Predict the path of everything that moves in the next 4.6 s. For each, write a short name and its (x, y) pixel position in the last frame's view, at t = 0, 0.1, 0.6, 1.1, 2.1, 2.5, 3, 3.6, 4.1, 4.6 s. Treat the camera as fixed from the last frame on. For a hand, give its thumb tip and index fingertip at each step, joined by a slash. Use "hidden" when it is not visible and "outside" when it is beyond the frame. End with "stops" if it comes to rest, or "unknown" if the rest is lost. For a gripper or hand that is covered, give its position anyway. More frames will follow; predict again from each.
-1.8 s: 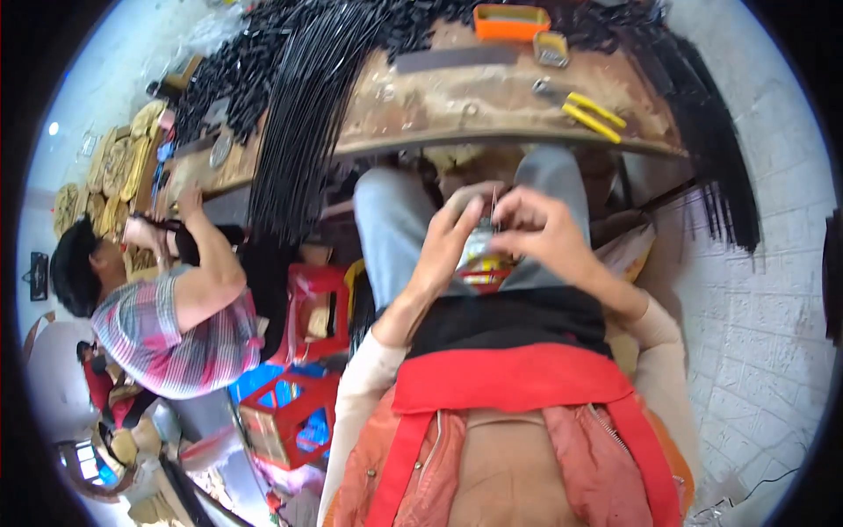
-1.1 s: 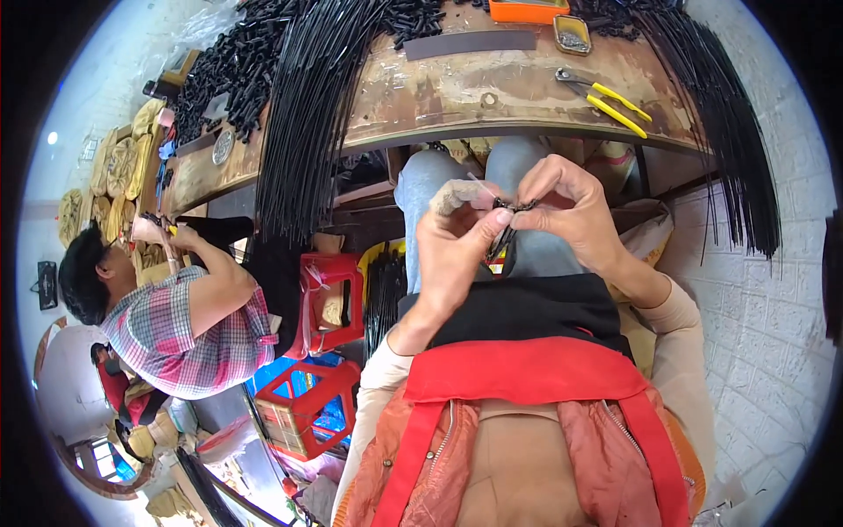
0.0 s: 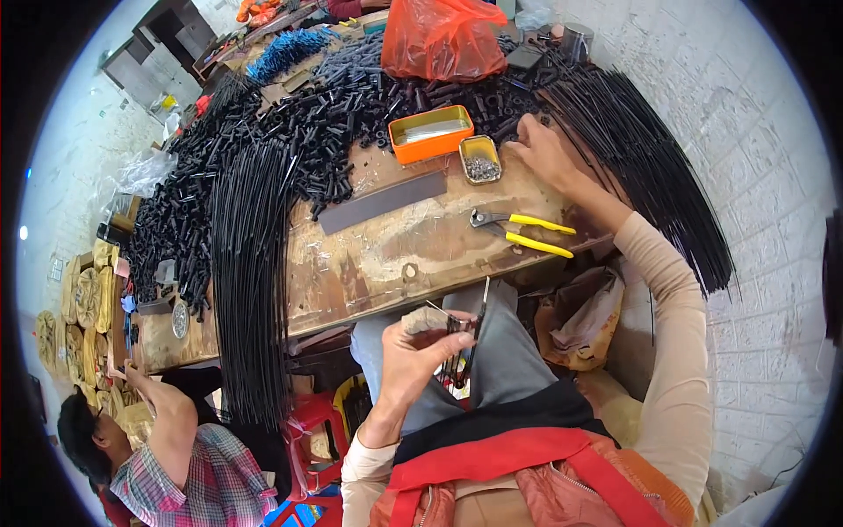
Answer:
bundle of black umbrella ribs: (460, 353) (466, 353) (475, 375) (470, 402) (490, 382) (495, 403) (482, 377) (428, 392) (428, 405) (422, 382)
black plastic umbrella runner: hidden hidden (501, 306) (499, 345) (511, 344) (531, 354) (500, 340) (401, 340) (388, 347) (399, 328)
left hand: (466, 340)/(462, 327) (473, 343)/(471, 326) (496, 343)/(499, 313) (493, 368)/(493, 339) (509, 364)/(506, 345) (517, 371)/(512, 351) (508, 358)/(481, 343) (418, 364)/(387, 326) (403, 356)/(396, 328) (409, 334)/(405, 313)
right hand: (513, 145)/(523, 133) (509, 139)/(519, 128) (509, 302)/(502, 290) (516, 332)/(507, 326) (524, 353)/(527, 342) (544, 368)/(545, 345) (511, 355)/(516, 336) (433, 374)/(432, 365) (419, 371)/(419, 363) (528, 236)/(533, 209)

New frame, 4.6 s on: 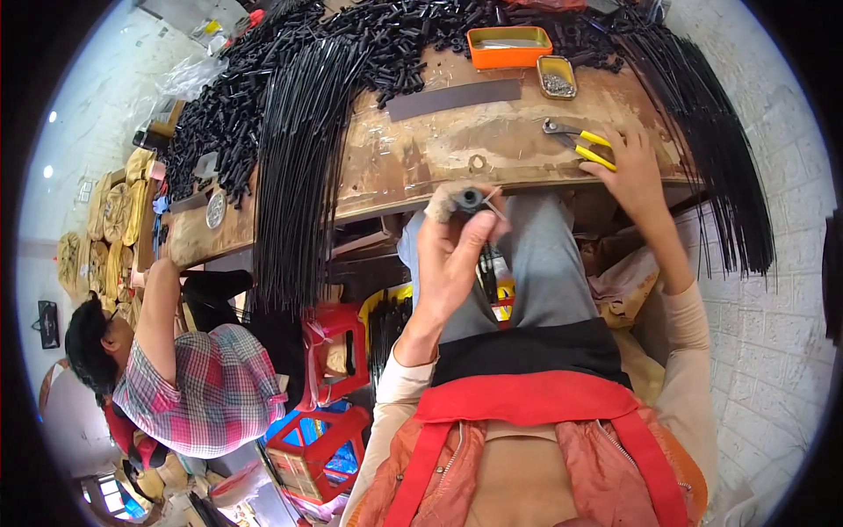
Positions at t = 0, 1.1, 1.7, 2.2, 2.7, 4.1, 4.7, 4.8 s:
bundle of black umbrella ribs: (485, 263) (481, 343) (487, 335) (470, 328) (469, 322) (482, 263) (473, 326) (473, 331)
black plastic umbrella runner: (470, 200) (477, 307) (486, 295) (461, 281) (464, 273) (485, 217) (473, 263) (475, 269)
yellow-handled pliers: (584, 142) (539, 333) (554, 356) (534, 326) (503, 336) (565, 49) (538, 251) (547, 273)
left hand: (481, 206)/(478, 187) (502, 323)/(507, 277) (504, 313)/(518, 273) (471, 294)/(496, 259) (434, 240)/(473, 269) (479, 218)/(504, 219) (460, 268)/(494, 231) (460, 273)/(500, 237)
right hand: (595, 158)/(603, 133) (572, 311)/(541, 282) (565, 367)/(561, 329) (557, 333)/(560, 293) (526, 321)/(511, 332) (563, 66)/(566, 68) (516, 258)/(515, 252) (516, 270)/(517, 261)

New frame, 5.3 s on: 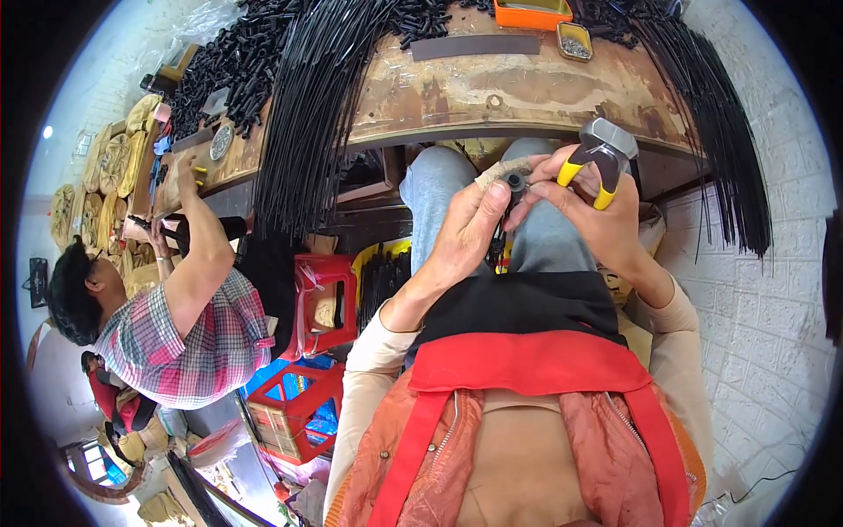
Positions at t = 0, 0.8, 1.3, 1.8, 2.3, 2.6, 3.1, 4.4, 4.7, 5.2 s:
bundle of black umbrella ribs: (499, 240) (497, 230) (504, 207) (500, 232) (506, 241) (522, 233) hidden hidden hidden hidden
black plastic umbrella runner: (515, 182) (514, 176) (518, 162) (514, 170) (527, 188) (535, 202) hidden hidden hidden hidden
yellow-handled pliers: (593, 167) (587, 188) (572, 203) (587, 206) (593, 235) (601, 237) (628, 97) (637, 111) stops
left hand: (502, 181)/(534, 164) (501, 176)/(532, 159) (488, 150)/(527, 163) (500, 166)/(522, 192) (510, 183)/(537, 203) (517, 199)/(537, 214) unknown
right hand: (544, 188)/(547, 169) (541, 181)/(548, 167) (575, 220)/(577, 216) (586, 224)/(586, 235) (592, 252)/(584, 259) (603, 254)/(588, 240) (625, 113)/(633, 103) (731, 61)/(728, 53) (659, 4)/outside outside/(576, 2)

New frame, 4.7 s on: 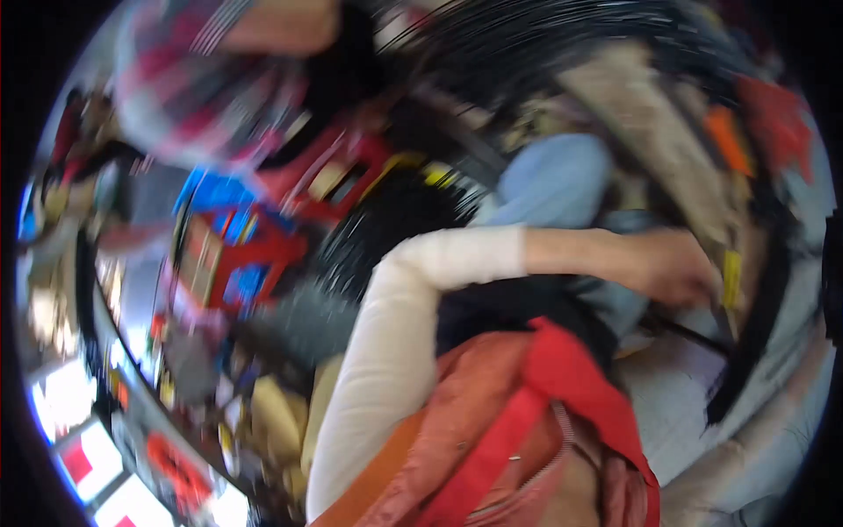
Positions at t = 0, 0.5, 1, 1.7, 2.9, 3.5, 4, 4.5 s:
bundle of black umbrella ribs: hidden (765, 191) (747, 234) (751, 187) (753, 220) (685, 187) (696, 147) (739, 152)
single black umbrella rib: hidden hidden (729, 285) (763, 262) hidden hidden hidden hidden
left hand: (698, 304)/(701, 302) (735, 218)/(729, 233) (758, 257)/(751, 259) (765, 202)/(758, 205) (769, 203)/(762, 226) (698, 121)/(709, 163) (697, 163)/(704, 156) (727, 181)/(737, 178)
right hand: (806, 246)/(802, 233) (821, 235)/(796, 213) (769, 240)/(741, 225) (825, 280)/(806, 282) (813, 178)/(784, 140) (655, 233)/(653, 216) (652, 182)/(651, 170) (692, 140)/(686, 163)

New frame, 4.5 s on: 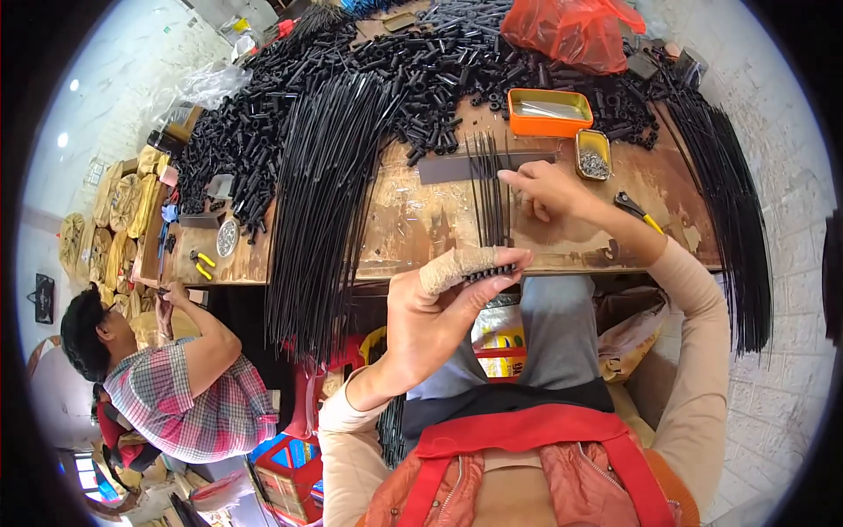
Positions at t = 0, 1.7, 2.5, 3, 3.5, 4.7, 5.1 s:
bundle of black umbrella ribs: (491, 217) (494, 209) (483, 266) (485, 272) (491, 274) stops
thin silver wire: hidden hidden (502, 211) (517, 221) (515, 225) (531, 223) (509, 223)
left hand: (497, 280)/(511, 253) (499, 283)/(500, 221) (487, 227)/(494, 202) (488, 234)/(499, 211) (497, 242)/(504, 217) (506, 245)/(512, 210) (495, 240)/(503, 208)
right hand: (505, 176)/(524, 194) (547, 105)/(547, 104) (579, 236)/(513, 209) (575, 243)/(551, 213) (569, 247)/(547, 218) (609, 236)/(583, 208) (579, 237)/(551, 217)

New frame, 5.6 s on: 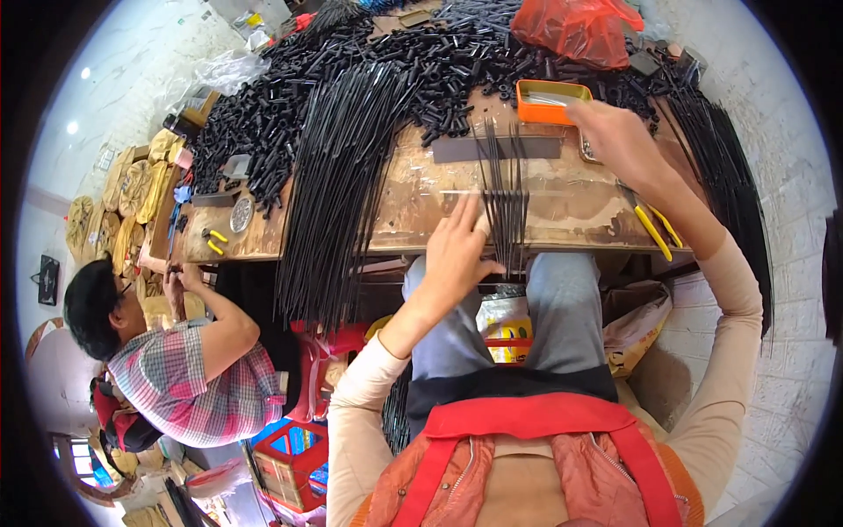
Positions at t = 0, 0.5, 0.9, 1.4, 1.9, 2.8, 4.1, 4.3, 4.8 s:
bundle of black umbrella ribs: (506, 204) (506, 191) (505, 187) (504, 187) (506, 186) hidden (505, 186) stops
thin silver wire: (503, 192) (541, 266) (512, 247) (527, 272) (528, 284) hidden (542, 269) (545, 265) (535, 266)
left hand: (501, 268)/(507, 203) (509, 274)/(528, 211) (516, 258)/(527, 196) (513, 247)/(526, 196) (492, 243)/(527, 198) unknown
right hand: (579, 122)/(567, 107) (558, 104)/(556, 97) (564, 92)/(564, 89) (538, 126)/(532, 116) (542, 141)/(521, 123) (539, 139)/(521, 124) (532, 127)/(529, 120) (527, 125)/(520, 115) (537, 97)/(538, 90)

